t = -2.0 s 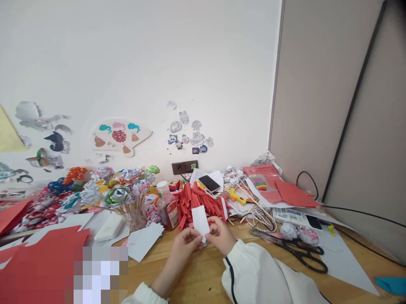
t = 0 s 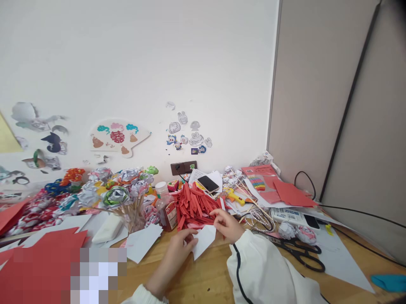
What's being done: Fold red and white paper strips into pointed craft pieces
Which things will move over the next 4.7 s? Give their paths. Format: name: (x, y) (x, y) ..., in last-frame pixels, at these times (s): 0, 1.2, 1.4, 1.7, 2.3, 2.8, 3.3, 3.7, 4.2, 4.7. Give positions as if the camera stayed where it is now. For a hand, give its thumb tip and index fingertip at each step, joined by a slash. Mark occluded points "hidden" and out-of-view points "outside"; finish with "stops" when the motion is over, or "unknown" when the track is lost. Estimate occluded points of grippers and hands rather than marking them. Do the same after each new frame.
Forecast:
folded white paper piece: (204, 241) (200, 226) (199, 226) (199, 227) (201, 226) (199, 227) (200, 224) (198, 223) (197, 223) (196, 230)
left hand: (197, 240)/(199, 235) (202, 238)/(200, 236) (202, 238)/(200, 236) (203, 239)/(201, 237) (207, 241)/(203, 241) (206, 240)/(203, 235) (197, 243)/(202, 239) (201, 235)/(199, 237) (202, 234)/(196, 233) (189, 223)/(184, 213)
right hand: (216, 227)/(210, 217) (203, 240)/(203, 236) (203, 238)/(204, 236) (203, 237)/(205, 237) (204, 237)/(205, 236) (205, 233)/(206, 224) (207, 235)/(208, 223) (204, 237)/(206, 225) (202, 238)/(204, 224) (204, 243)/(203, 224)

